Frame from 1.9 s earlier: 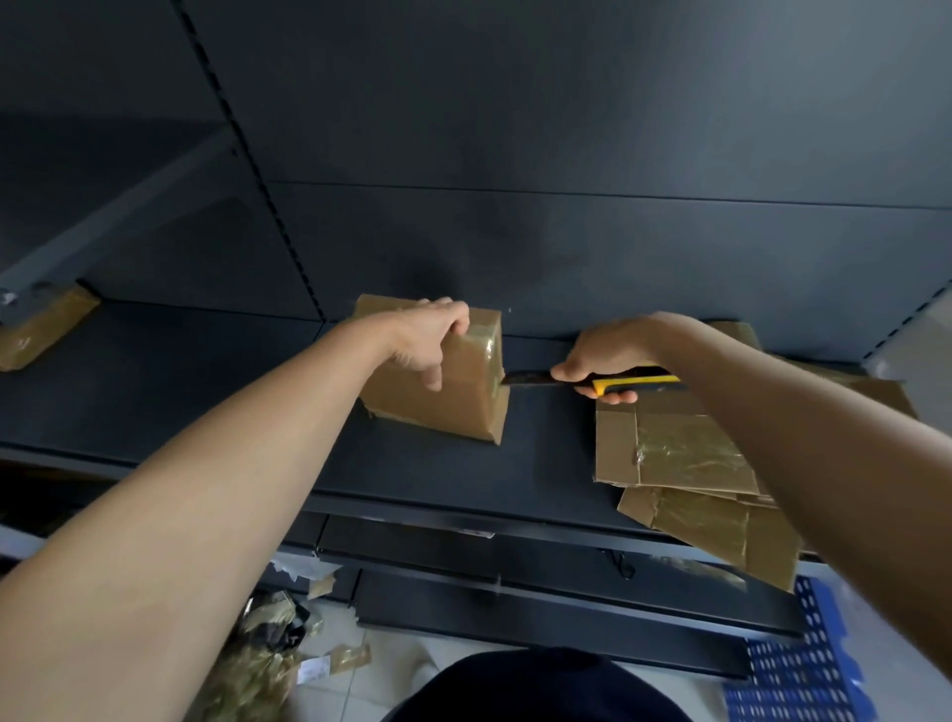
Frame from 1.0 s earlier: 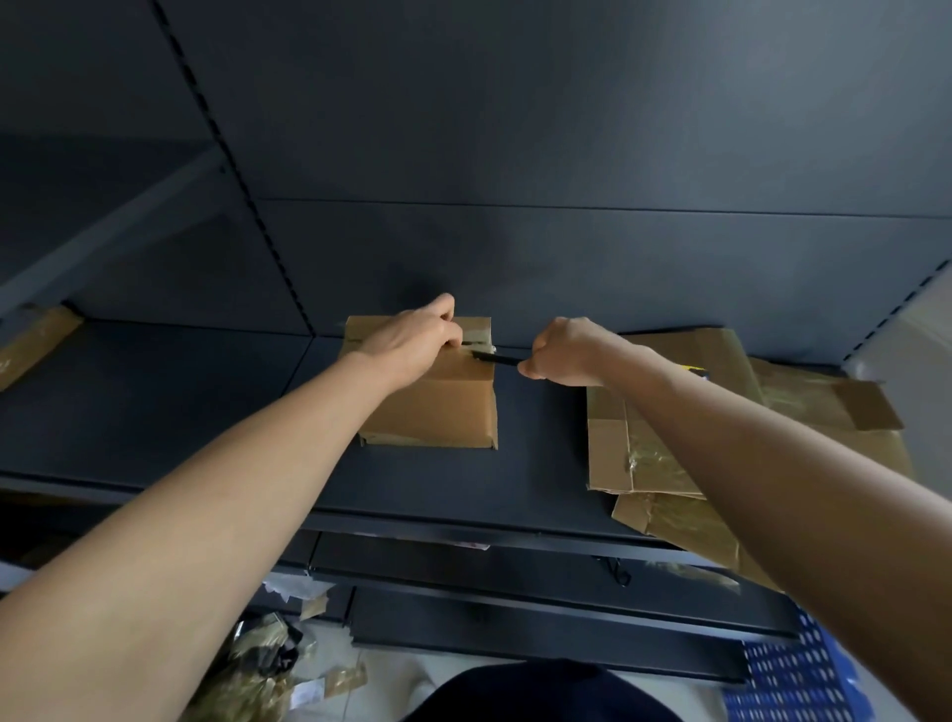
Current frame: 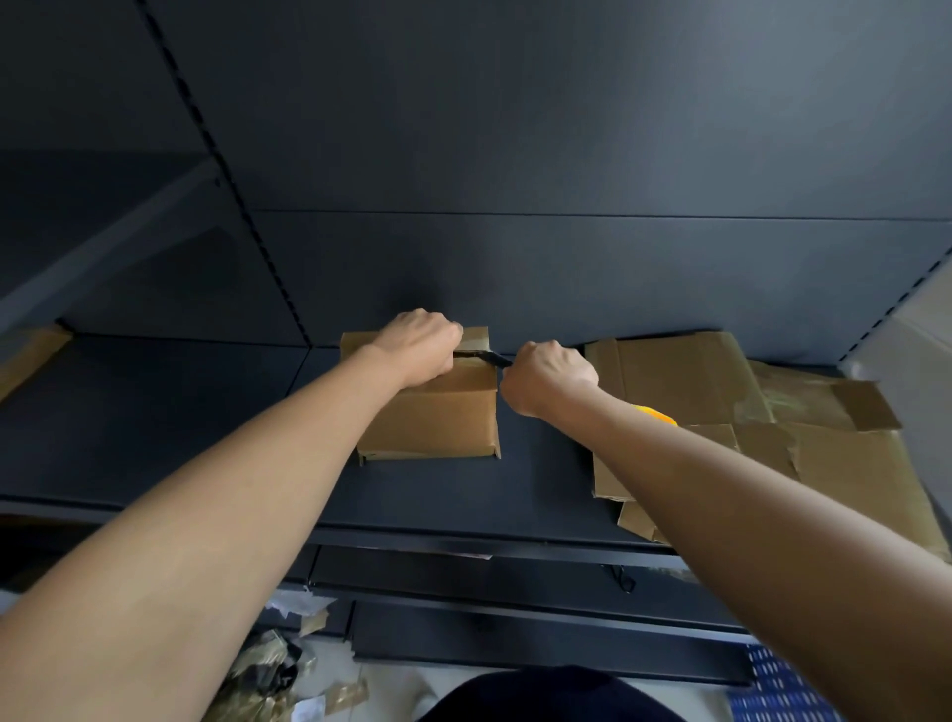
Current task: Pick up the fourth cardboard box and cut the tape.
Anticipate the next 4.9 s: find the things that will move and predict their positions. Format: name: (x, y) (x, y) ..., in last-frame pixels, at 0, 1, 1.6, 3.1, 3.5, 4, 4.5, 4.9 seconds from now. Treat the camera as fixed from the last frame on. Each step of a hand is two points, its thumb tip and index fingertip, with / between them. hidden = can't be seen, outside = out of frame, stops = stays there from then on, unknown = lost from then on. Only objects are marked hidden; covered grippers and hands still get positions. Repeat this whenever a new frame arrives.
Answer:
small taped cardboard box: (424, 396) (442, 408) (396, 404) (384, 413) (386, 413) (380, 412) (376, 405) (372, 405)
yellow and black utility knife: (632, 411) (531, 403) (557, 376) (541, 368) (531, 393) (521, 422) (538, 450) (502, 471)
left hand: (440, 336)/(440, 347) (465, 346)/(389, 325) (379, 386)/(381, 338) (399, 366)/(413, 340) (397, 360)/(409, 340) (393, 362)/(404, 347) (377, 340)/(346, 305) (336, 349)/(266, 341)
right hand: (520, 373)/(526, 371) (486, 339)/(490, 357) (505, 319)/(505, 342) (486, 330)/(486, 360) (478, 382)/(508, 399) (475, 385)/(488, 403) (494, 400)/(508, 410) (498, 404)/(505, 410)

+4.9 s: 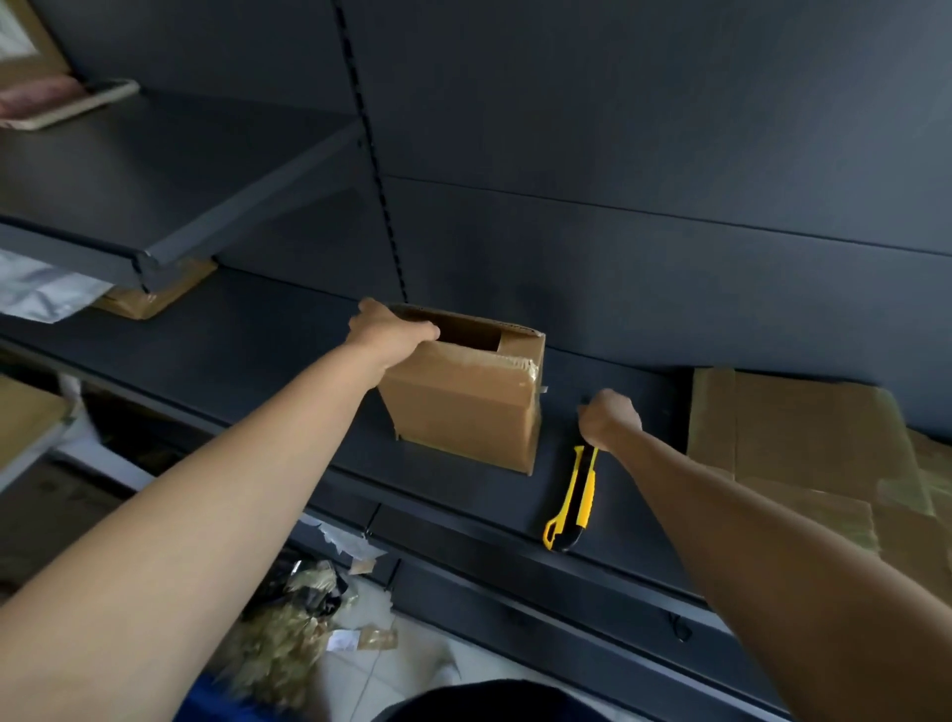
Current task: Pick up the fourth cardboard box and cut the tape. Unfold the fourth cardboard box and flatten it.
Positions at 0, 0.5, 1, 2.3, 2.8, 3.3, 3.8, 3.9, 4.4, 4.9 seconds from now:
small taped cardboard box: (464, 390) (466, 400) (475, 369) (483, 440) (514, 427) stops
yellow and black utility knife: (577, 484) (576, 479) (576, 479) (584, 491) (613, 459) (442, 412) (413, 411) stops
flattened taped cardboard box: (796, 469) (796, 469) (796, 469) (796, 469) (796, 469) (796, 469) (796, 469) (796, 469) (789, 473) (735, 417)
left hand: (438, 325)/(375, 305) (453, 341)/(420, 327) (429, 290)/(411, 305) (471, 433)/(454, 375) (499, 419)/(483, 364) (417, 352)/(424, 335) (438, 348)/(456, 330) (489, 346)/(506, 332) (741, 465)/(700, 417) (704, 392)/(644, 378)
right hand: (586, 413)/(591, 420) (484, 355)/(523, 363) (547, 339)/(536, 333) (581, 434)/(600, 426) (610, 429)/(624, 426) (431, 383)/(455, 381) (496, 353)/(496, 343) (552, 351)/(553, 341) (853, 491)/(933, 490) (814, 409)/(878, 430)

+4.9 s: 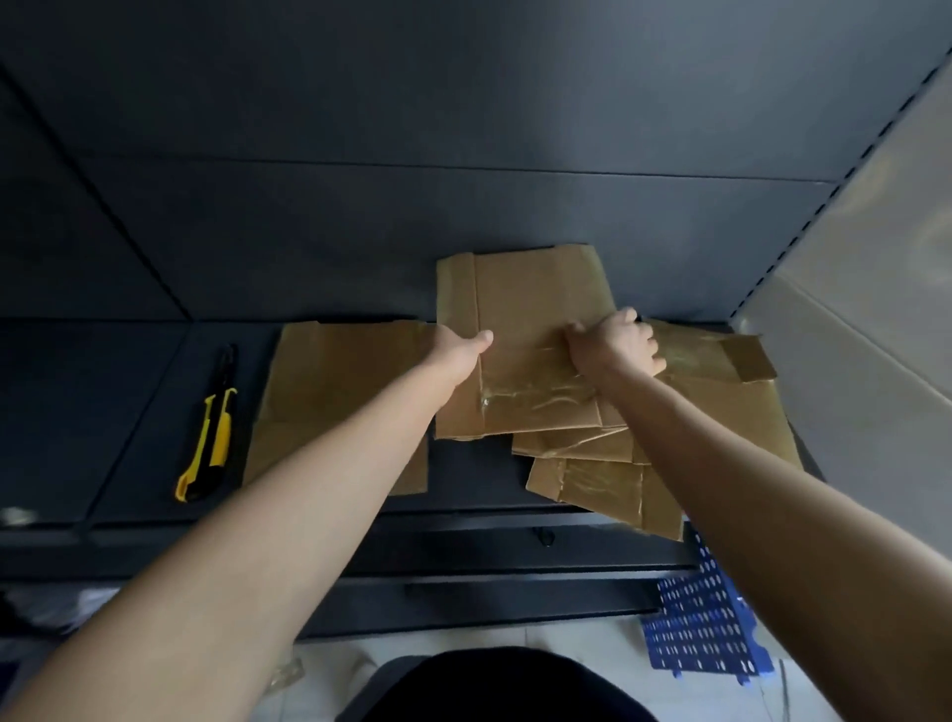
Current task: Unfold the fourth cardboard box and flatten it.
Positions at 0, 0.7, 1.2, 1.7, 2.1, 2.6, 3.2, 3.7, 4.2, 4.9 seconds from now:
flattened taped cardboard box: (524, 342) (349, 409) (338, 403) stops
small flattened cardboard box: hidden (600, 383) (600, 383) (581, 391) (519, 375) (518, 376) (612, 426) (518, 394) (519, 399) (514, 414)
flattened cardboard box with torn flap: hidden (623, 442) (623, 442) (623, 442) (625, 392) (643, 363) (805, 341) (715, 389) (694, 385) (694, 385)
small flattened cardboard box: (602, 488) (602, 488) (602, 488) (602, 488) (602, 488) (602, 488) (611, 513) (525, 479) (537, 482) (518, 488)
left hand: (490, 327)/(443, 328) (307, 408)/(269, 403) (392, 358)/(370, 325) (555, 382)/(536, 384) (484, 361)/(459, 350) (481, 360)/(454, 357) (575, 401)/(568, 404) (495, 367)/(477, 364) (494, 387)/(454, 355) (484, 408)/(452, 376)
right hand: (574, 319)/(621, 324) (378, 404)/(422, 389) (494, 354)/(515, 347) (646, 377)/(667, 375) (655, 384)/(661, 382) (701, 358)/(698, 365) (895, 356)/(898, 354) (802, 389)/(793, 387) (636, 354)/(627, 363) (547, 403)/(567, 407)

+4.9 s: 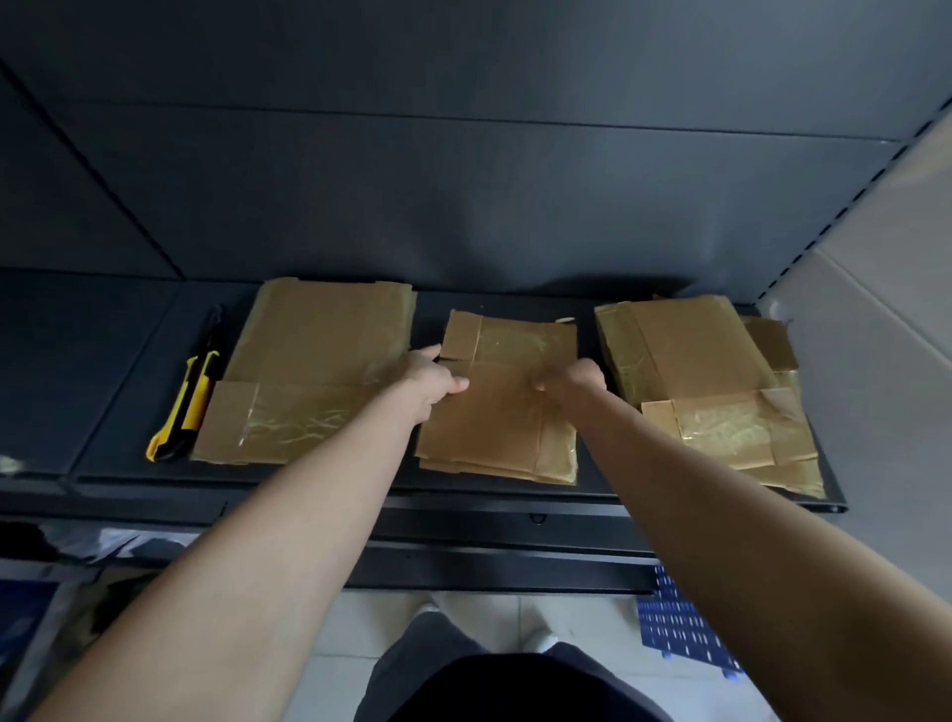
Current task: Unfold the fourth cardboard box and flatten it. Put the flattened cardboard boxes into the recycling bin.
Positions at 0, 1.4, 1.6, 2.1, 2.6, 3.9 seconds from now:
flattened taped cardboard box: (312, 372) (330, 364) (330, 365) (326, 368) (190, 423) hidden
small flattened cardboard box: (503, 393) (478, 377) (484, 379) (502, 355) (499, 342) hidden
left hand: (467, 385)/(440, 349) (286, 338)/(255, 345) (283, 348)/(248, 341) (267, 369)/(237, 368) (65, 489)/outside unknown
right hand: (536, 385)/(558, 389) (505, 351)/(510, 364) (499, 352)/(515, 367) (543, 315)/(545, 327) (568, 270)/(563, 272) unknown

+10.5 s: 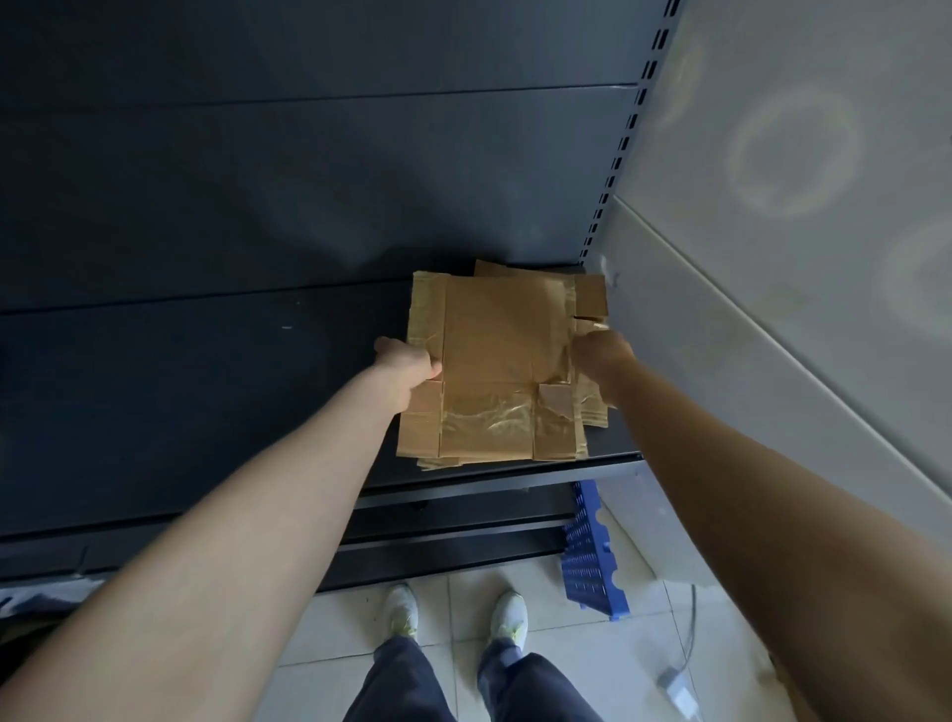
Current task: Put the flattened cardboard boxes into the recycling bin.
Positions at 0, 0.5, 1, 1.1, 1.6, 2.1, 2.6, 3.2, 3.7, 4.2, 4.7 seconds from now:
flattened cardboard box with torn flap: (491, 368) (369, 362) (296, 377) (301, 377) (312, 386) (301, 375) (212, 374) hidden hidden hidden hidden
flattened cardboard box with raised flap: (589, 335) (522, 347) (475, 356) (464, 355) (460, 361) (460, 361) (418, 301) outside hidden hidden hidden
left hand: (434, 360)/(397, 359) (311, 362)/(307, 357) (241, 379)/(225, 364) (252, 377)/(217, 357) (282, 404)/(206, 379) (262, 371)/(233, 358) (144, 381)/(50, 369) unknown
right hand: (577, 349)/(581, 350) (564, 350)/(588, 347) (533, 332)/(563, 329) (507, 335)/(547, 328) (459, 358)/(535, 336) (503, 341)/(534, 341) (495, 262)/(512, 256) outside unknown

